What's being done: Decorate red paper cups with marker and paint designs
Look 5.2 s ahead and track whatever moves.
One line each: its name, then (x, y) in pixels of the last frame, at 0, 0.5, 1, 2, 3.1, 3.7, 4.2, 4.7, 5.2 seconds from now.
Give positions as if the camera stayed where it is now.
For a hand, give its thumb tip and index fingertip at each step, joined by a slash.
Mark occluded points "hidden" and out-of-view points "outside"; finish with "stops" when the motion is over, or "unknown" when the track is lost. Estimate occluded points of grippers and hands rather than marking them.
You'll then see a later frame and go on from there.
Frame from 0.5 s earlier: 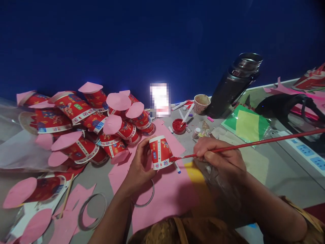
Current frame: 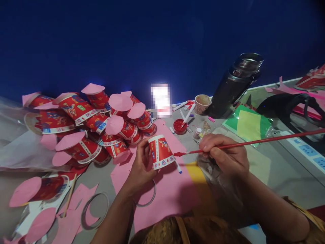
red patterned paper cup: (161, 152) (172, 163) (175, 162) (163, 153) (163, 155) (164, 153) stops
long red paintbrush: (251, 142) (195, 162) (194, 160) (233, 156) (236, 154) (239, 151) (244, 151) (245, 149) (247, 150)
left hand: (164, 166)/(151, 140) (177, 183)/(163, 145) (173, 177)/(169, 142) (163, 168)/(161, 140) (164, 169)/(163, 142) (166, 167)/(161, 141) (162, 168)/(158, 138) stops
right hand: (210, 148)/(204, 152) (181, 191)/(174, 140) (181, 181)/(175, 140) (195, 161)/(191, 164) (192, 160)/(191, 168) (199, 155)/(196, 161) (199, 155)/(196, 163) stops

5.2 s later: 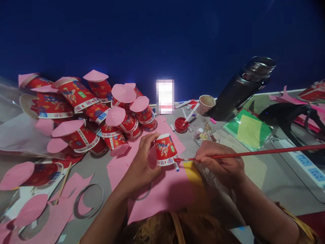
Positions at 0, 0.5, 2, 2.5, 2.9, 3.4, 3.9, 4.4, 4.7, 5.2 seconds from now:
red patterned paper cup: (166, 150) (166, 150) (166, 148) (167, 148) (167, 149) (169, 150) (167, 150) (156, 148) (157, 149) (164, 144)
long red paintbrush: (251, 154) (258, 155) (283, 149) (294, 148) hidden hidden hidden hidden hidden (321, 130)
left hand: (160, 165)/(160, 135) (162, 164)/(159, 135) (163, 162)/(155, 133) (164, 162)/(157, 134) (163, 162)/(159, 133) (166, 162)/(160, 134) (167, 163)/(158, 134) (158, 166)/(157, 140) (160, 167)/(159, 141) (167, 156)/(154, 134)
right hand: (199, 155)/(197, 164) (200, 156)/(197, 165) (209, 151)/(206, 160) (211, 150)/(208, 158) (210, 150)/(208, 160) (206, 153)/(205, 163) (216, 146)/(211, 155) (220, 147)/(210, 148) (217, 149)/(211, 149) (228, 123)/(220, 126)

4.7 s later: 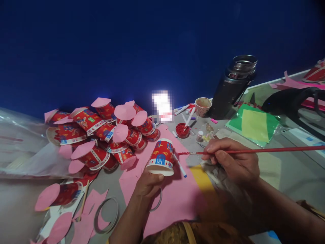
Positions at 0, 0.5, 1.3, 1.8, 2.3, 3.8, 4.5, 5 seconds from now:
red patterned paper cup: (161, 157) (167, 152) (164, 151) (164, 150) (163, 150) (174, 164) stops
long red paintbrush: (251, 150) (276, 128) (182, 98) (176, 98) stops
left hand: (165, 175)/(163, 150) (171, 164)/(157, 143) (167, 160)/(153, 144) (167, 160)/(153, 144) (165, 159)/(152, 143) (169, 174)/(170, 150) (173, 177)/(162, 144) (173, 176)/(168, 146)
right hand: (214, 151)/(208, 151) (221, 123)/(215, 127) (177, 115)/(182, 120) (179, 117)/(183, 115) (179, 138)/(183, 123) (179, 182)/(174, 144) (178, 174)/(179, 142) (179, 183)/(177, 142)

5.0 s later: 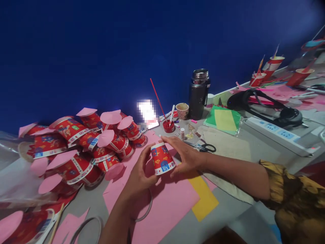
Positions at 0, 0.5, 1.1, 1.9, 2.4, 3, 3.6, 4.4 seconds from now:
red patterned paper cup: (162, 159) (163, 160) (139, 148) (146, 150) (150, 151) (157, 165) (160, 170) (160, 170)
white acrylic marker with red-stained tip: (172, 115) (172, 115) (172, 115) (172, 116) (172, 112) (181, 138) (183, 151) (181, 154)
left hand: (161, 173)/(155, 145) (163, 175)/(154, 146) (142, 157)/(128, 143) (149, 157)/(136, 146) (153, 158)/(140, 145) (152, 181)/(147, 154) (156, 181)/(153, 155) (156, 181)/(155, 156)
right hand: (168, 180)/(161, 137) (167, 174)/(159, 140) (169, 151)/(170, 155) (168, 114)/(170, 112) (166, 111)/(168, 111) (173, 138)/(178, 141) (173, 153)/(173, 156) (170, 155)/(171, 160)

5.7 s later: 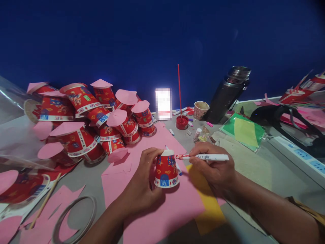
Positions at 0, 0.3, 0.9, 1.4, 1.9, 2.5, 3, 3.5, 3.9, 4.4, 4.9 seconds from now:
red patterned paper cup: (167, 169) (166, 169) (167, 169) (169, 168) (166, 169) (167, 177) stops
white acrylic marker with red-stained tip: (202, 157) (203, 159) (200, 160) (204, 158) (206, 152) (200, 169) (197, 169) (197, 171) (196, 172) (197, 166) (198, 164)
left hand: (160, 182)/(165, 153) (159, 182)/(165, 152) (159, 182)/(166, 152) (160, 181)/(164, 150) (160, 182)/(165, 151) (172, 193)/(167, 150) stops
right hand: (189, 156)/(189, 161) (192, 158)/(191, 164) (189, 159)/(189, 164) (192, 157)/(192, 163) (193, 152)/(194, 157) (186, 169)/(186, 175) (185, 169)/(185, 175) (184, 172)/(183, 177) (184, 170)/(183, 176) (186, 166)/(184, 171) (186, 163)/(185, 169)

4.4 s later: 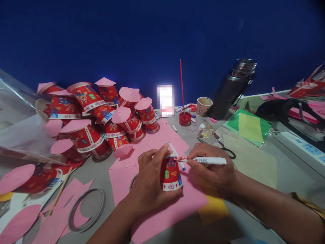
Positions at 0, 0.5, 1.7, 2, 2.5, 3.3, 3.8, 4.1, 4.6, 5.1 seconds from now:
red patterned paper cup: (171, 173) (171, 173) (172, 171) (174, 160) (171, 159) (173, 163) (173, 162) (175, 162) (162, 165) (171, 174)
white acrylic marker with red-stained tip: (200, 160) (200, 159) (207, 152) (205, 142) (189, 141) (185, 148) (184, 146) (184, 147) (187, 143) (184, 150)
left hand: (175, 187)/(169, 144) (176, 186)/(169, 144) (177, 184)/(166, 143) (169, 177)/(158, 142) (173, 185)/(160, 143) (167, 178)/(162, 141) (171, 183)/(159, 140) (166, 177)/(164, 144) (151, 171)/(162, 149) (170, 166)/(187, 183)
right hand: (188, 160)/(187, 165) (189, 157)/(188, 163) (194, 151)/(193, 151) (194, 144)/(190, 140) (187, 184)/(180, 135) (178, 191)/(173, 140) (178, 187)/(173, 139) (178, 189)/(173, 139) (183, 189)/(177, 137) (184, 185)/(172, 144)

